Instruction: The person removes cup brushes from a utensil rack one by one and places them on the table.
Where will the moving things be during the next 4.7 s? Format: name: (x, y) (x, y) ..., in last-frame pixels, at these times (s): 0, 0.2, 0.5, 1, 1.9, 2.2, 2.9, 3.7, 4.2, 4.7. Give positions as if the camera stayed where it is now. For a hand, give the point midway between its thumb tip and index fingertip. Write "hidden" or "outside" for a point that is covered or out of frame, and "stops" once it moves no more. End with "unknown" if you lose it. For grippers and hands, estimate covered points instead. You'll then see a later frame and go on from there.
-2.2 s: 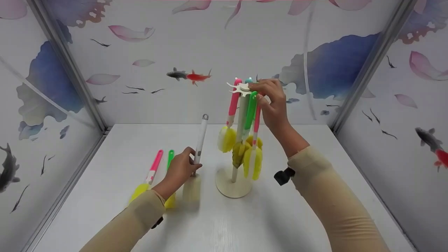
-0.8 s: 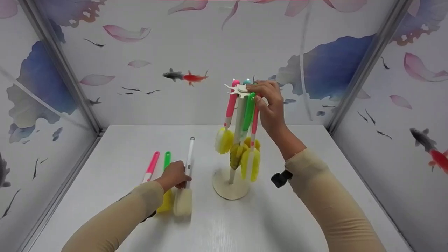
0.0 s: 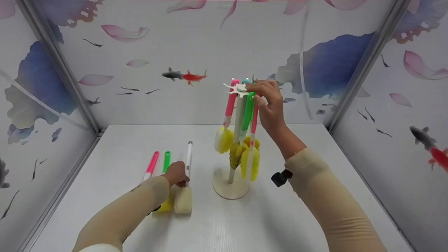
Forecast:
left hand: (192, 177) (191, 177) (193, 178) (192, 181) (188, 174) (193, 166) (207, 167) (221, 157) (225, 155) (228, 154)

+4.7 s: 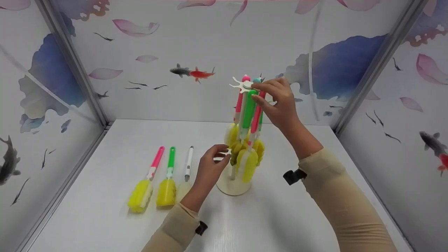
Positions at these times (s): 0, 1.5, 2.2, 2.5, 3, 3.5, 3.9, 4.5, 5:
left hand: (233, 152) (233, 151) (233, 151) (233, 151) (233, 152) (239, 148) (246, 137) (251, 132) (247, 133)

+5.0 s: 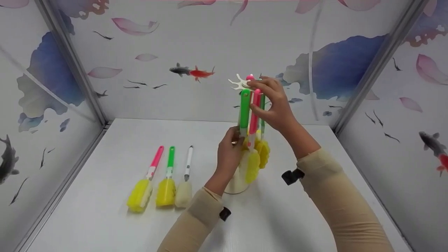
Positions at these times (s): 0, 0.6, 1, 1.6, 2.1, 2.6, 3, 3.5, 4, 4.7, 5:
green-handled brush with dark yellow sponge: (243, 131) (240, 132) (239, 131) (237, 132) (237, 134) (237, 135) (237, 135) (233, 136) (220, 141) (215, 151) (214, 156)
left hand: (248, 133) (245, 132) (243, 132) (241, 135) (238, 134) (240, 137) (240, 137) (235, 138) (223, 143) (219, 152) (218, 155)

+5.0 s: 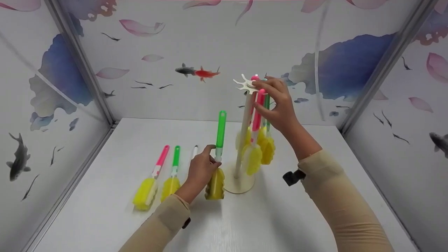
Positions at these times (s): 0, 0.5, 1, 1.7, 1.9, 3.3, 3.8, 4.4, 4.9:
green-handled brush with dark yellow sponge: (218, 155) (214, 163) (211, 166) (211, 169) (212, 170) (213, 172) (215, 177) stops
left hand: (222, 155) (220, 159) (218, 164) (217, 168) (217, 169) (216, 169) (216, 153) (215, 135) (222, 120)

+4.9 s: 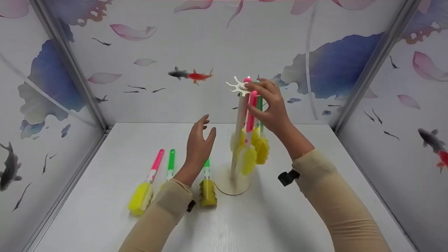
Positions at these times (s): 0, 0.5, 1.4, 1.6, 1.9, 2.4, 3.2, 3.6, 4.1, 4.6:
pink-handled brush with yellow sponge: (249, 135) (249, 135) (249, 135) (249, 135) (249, 135) (249, 135) (249, 135) (249, 135) (240, 135) (237, 136)
left hand: (216, 122) (223, 104) (250, 94) (251, 92) (251, 91) (252, 90) (248, 90) stops
right hand: (249, 96) (248, 97) (248, 96) (249, 96) (249, 97) (252, 94) (258, 124) (250, 142) (247, 139) (244, 136)

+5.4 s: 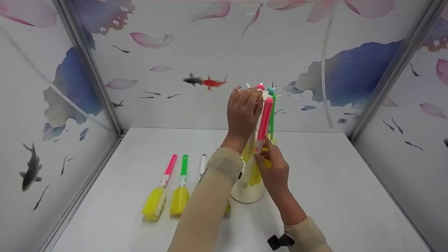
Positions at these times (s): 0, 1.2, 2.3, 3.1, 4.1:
pink-handled brush with yellow sponge: (259, 144) (265, 154) (280, 155) (278, 167) (276, 176)
right hand: (263, 147) (270, 157) (284, 156) (280, 163) (277, 171)

